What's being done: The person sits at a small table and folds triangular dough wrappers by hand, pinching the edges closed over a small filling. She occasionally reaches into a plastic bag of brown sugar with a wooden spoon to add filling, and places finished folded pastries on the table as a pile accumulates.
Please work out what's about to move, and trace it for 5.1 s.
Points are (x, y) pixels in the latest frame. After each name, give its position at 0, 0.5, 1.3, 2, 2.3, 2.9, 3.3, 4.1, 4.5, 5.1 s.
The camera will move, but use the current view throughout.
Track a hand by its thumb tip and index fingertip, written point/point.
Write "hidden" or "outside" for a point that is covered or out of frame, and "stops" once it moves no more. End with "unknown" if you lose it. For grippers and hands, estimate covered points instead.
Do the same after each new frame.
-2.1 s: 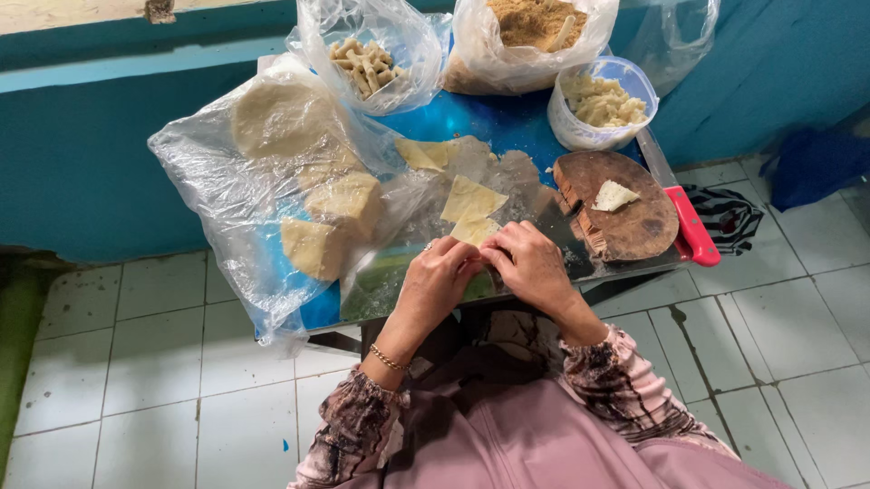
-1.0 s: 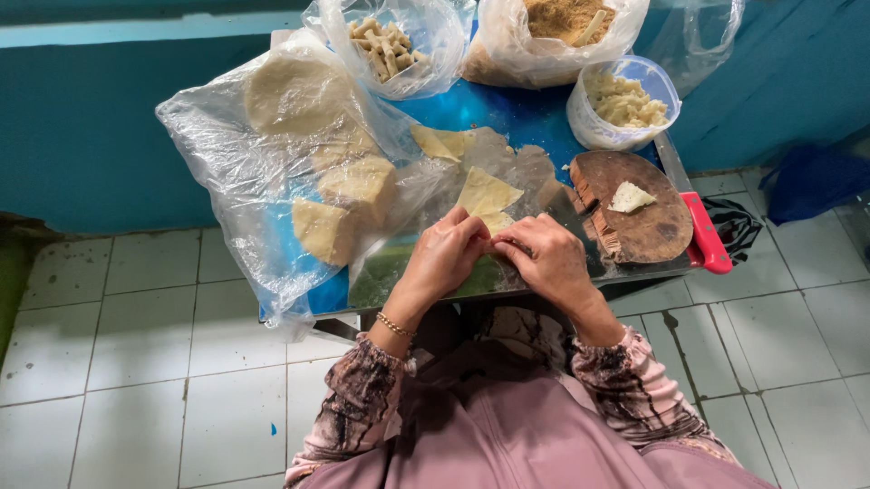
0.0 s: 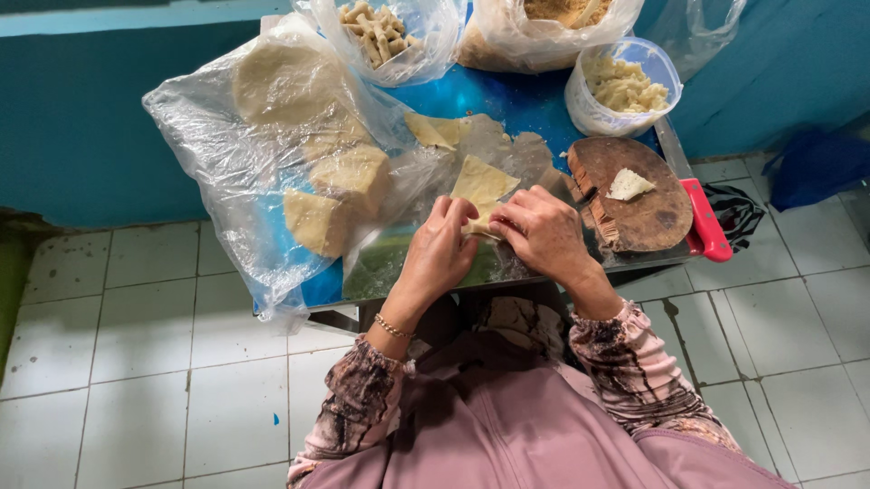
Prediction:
small plastic spoon: (590, 11) (590, 11) (590, 11) (590, 11) (590, 11) (575, 19) outside (505, 211) (498, 214) (581, 3)
triangular dough wrapper: (480, 228) (489, 234) (490, 220) (719, 4) hidden hidden hidden hidden hidden hidden
left hand: (474, 239)/(472, 217) (475, 246)/(474, 236) (476, 225)/(477, 217) (482, 219)/(481, 216) (479, 218)/(478, 217) (480, 224)/(475, 226) (478, 220)/(474, 221) (475, 233)/(482, 220) (454, 220)/(458, 214) (456, 221)/(451, 220)
right hand: (493, 224)/(498, 219) (493, 224)/(497, 217) (495, 215)/(497, 207) (706, 37)/(728, 17) (486, 15)/(484, 1) outside/(593, 2) outside/(620, 4) (537, 217)/(522, 202) (538, 220)/(520, 210) outside

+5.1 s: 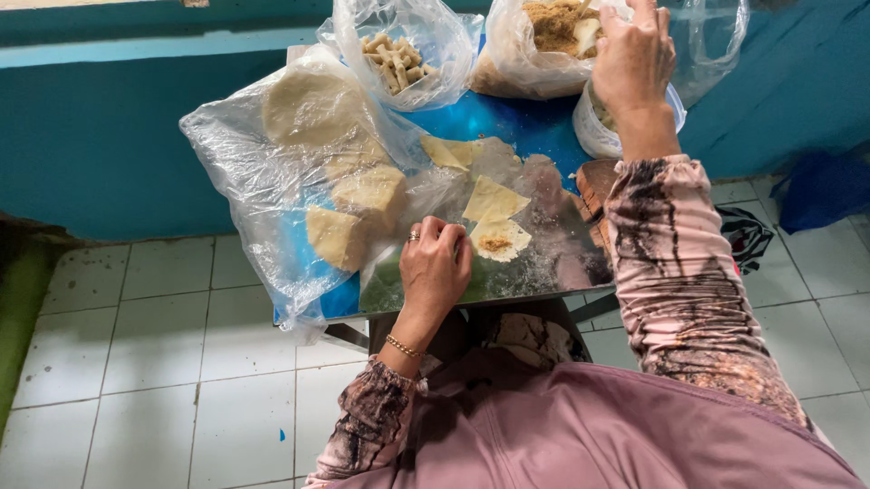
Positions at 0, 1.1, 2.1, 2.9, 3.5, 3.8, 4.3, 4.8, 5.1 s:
triangular dough wrapper: (499, 240) (501, 243) (494, 240) (501, 249) (501, 249) (503, 251) (497, 237) (482, 143) hidden
left hand: (466, 238)/(461, 238) (488, 255)/(489, 246) (488, 243)/(481, 237) (496, 264)/(492, 263) (496, 259)/(494, 258) (501, 266)/(495, 260) (497, 243)/(494, 234) (484, 224)/(480, 228) (492, 231)/(488, 235)
right hand: (609, 28)/(604, 4) (509, 259)/(509, 229) (494, 232)/(497, 225) (506, 264)/(509, 258) (509, 261)/(513, 258) (515, 263)/(512, 247) (489, 281)/(505, 205) (493, 143)/(492, 141) (506, 3)/outside

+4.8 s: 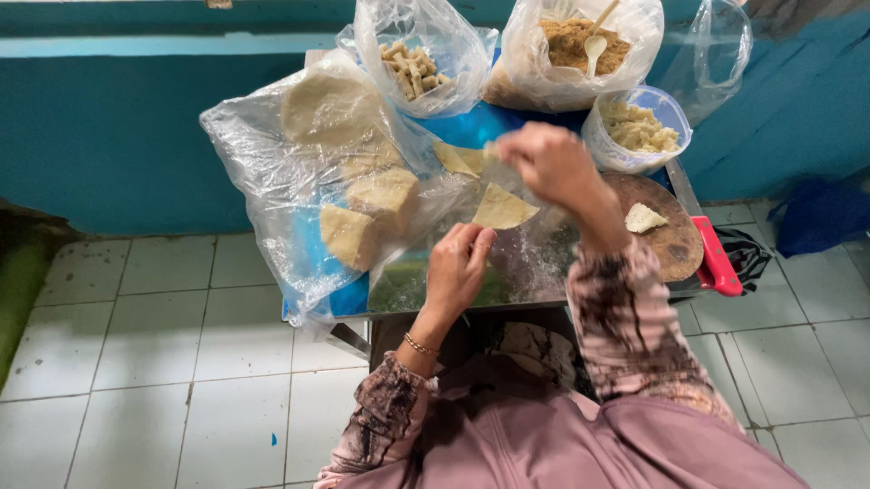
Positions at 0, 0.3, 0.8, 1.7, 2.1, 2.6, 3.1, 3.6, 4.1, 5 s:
small plastic spoon: (594, 53) (595, 51) (596, 48) (589, 61) (578, 95) (519, 200) (526, 200) (582, 105) (582, 63) (582, 63)
left hand: (490, 232)/(485, 236) (498, 239)/(493, 243) (503, 245)/(498, 249) (499, 248)/(493, 253) (488, 236)/(488, 237) (489, 227)/(501, 211) (480, 223)/(486, 213) (485, 229)/(488, 215) (491, 223)/(496, 212) (491, 224)/(486, 209)
right hand: (502, 153)/(500, 151) (520, 19)/(520, 8) (586, 57)/(595, 61) (607, 50)/(609, 55) (602, 102)/(595, 104) (533, 197)/(535, 195) (540, 197)/(541, 192) (608, 112)/(604, 116) (563, 96)/(558, 89) (511, 221)/(509, 200)

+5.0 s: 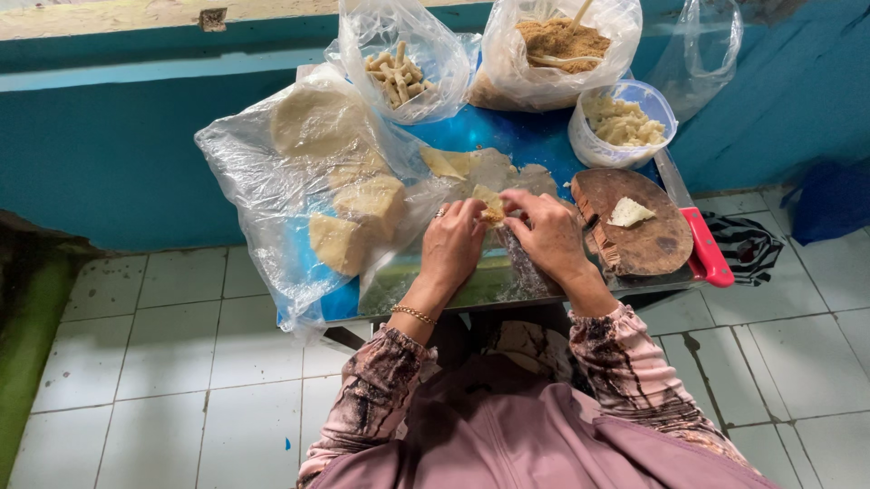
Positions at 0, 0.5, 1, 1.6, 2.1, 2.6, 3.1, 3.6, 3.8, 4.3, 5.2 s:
triangular dough wrapper: (491, 208) (484, 203) (483, 201) (484, 200) (486, 236) (486, 242) (489, 245) (490, 241) (487, 242) (489, 239) (494, 220)
left hand: (486, 225)/(481, 210) (480, 212)/(476, 211) (475, 205)/(476, 203) (483, 209)/(479, 208) (483, 248)/(480, 248) (489, 264)/(488, 260) (487, 258)/(485, 252) (494, 253)/(487, 251) (490, 263)/(483, 242) (487, 246)/(483, 245) (458, 222)/(463, 217)
right hand: (505, 220)/(503, 200) (493, 225)/(491, 210) (487, 206)/(490, 197) (489, 212)/(491, 206) (493, 251)/(496, 244) (495, 256)/(499, 250) (496, 263)/(501, 257) (494, 257)/(500, 247) (495, 253)/(500, 246) (493, 253)/(494, 244) (488, 229)/(485, 201)

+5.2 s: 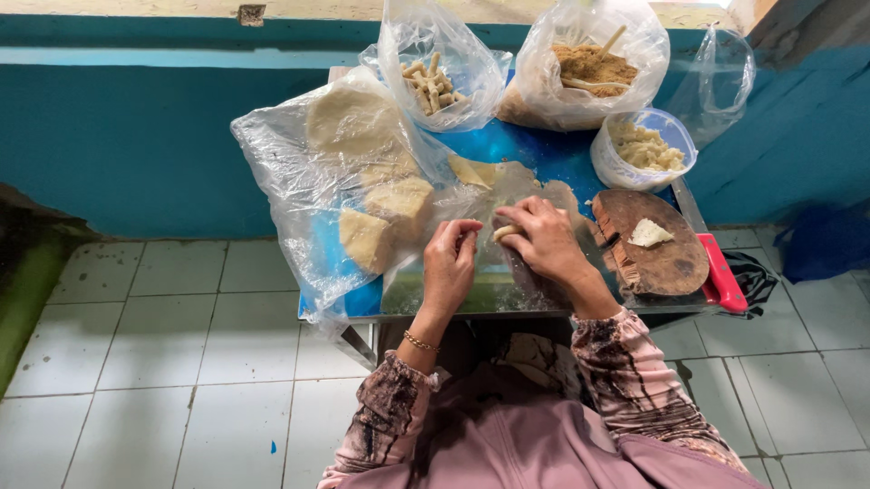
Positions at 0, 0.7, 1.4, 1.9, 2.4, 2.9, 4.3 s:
triangular dough wrapper: (506, 234) (428, 56) hidden hidden hidden hidden hidden
triangular dough wrapper: (473, 173) (462, 170) (508, 156) (508, 260) (521, 266) (533, 269) (515, 257)
left hand: (473, 232)/(478, 227) (482, 240)/(484, 237) (480, 237)/(481, 235) (481, 253)/(483, 248) (514, 289)/(499, 273) (464, 277)/(468, 271) (508, 279)/(509, 269)
right hand: (500, 241)/(499, 213) (466, 180)/(476, 165) (527, 146)/(515, 145) (528, 261)/(524, 250) (541, 281)/(523, 269) (564, 268)/(545, 257) (649, 246)/(659, 227)

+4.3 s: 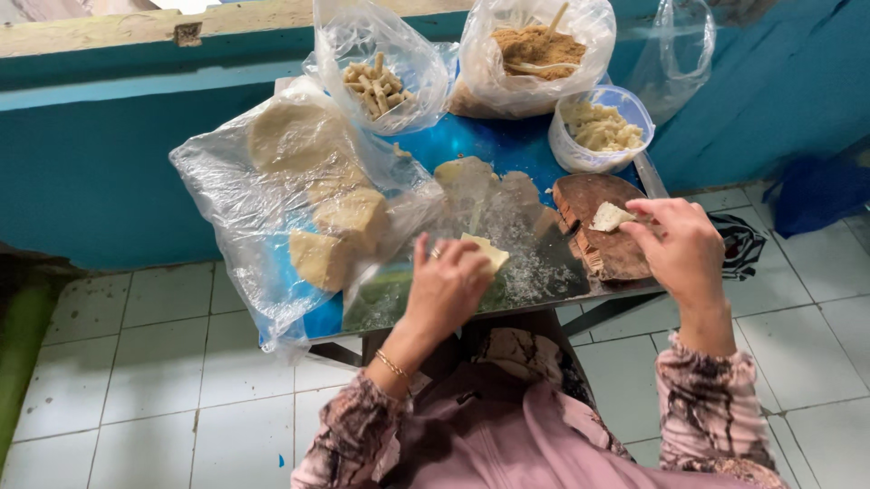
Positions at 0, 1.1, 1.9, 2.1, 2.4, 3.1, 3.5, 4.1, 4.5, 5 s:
small plastic spoon: (541, 68) (541, 68) (541, 68) (541, 68) (541, 68) (541, 68) (541, 68) (541, 68) (538, 70) (569, 67)
left hand: (484, 274)/(484, 264) (460, 272)/(458, 271) (462, 287)/(469, 264) (463, 287)/(470, 263) (464, 287)/(470, 263) (475, 293)/(484, 271) (476, 287)/(482, 276) (475, 285)/(476, 279) (475, 293)/(476, 287) (458, 292)/(461, 281)
right hand: (622, 225)/(630, 205) (503, 259)/(503, 248) (499, 304)/(478, 274) (500, 309)/(480, 277) (510, 303)/(488, 277) (511, 301)/(492, 284) (567, 288)/(578, 282) (713, 131)/(704, 136) (554, 63)/(571, 59) (590, 49)/(585, 55)

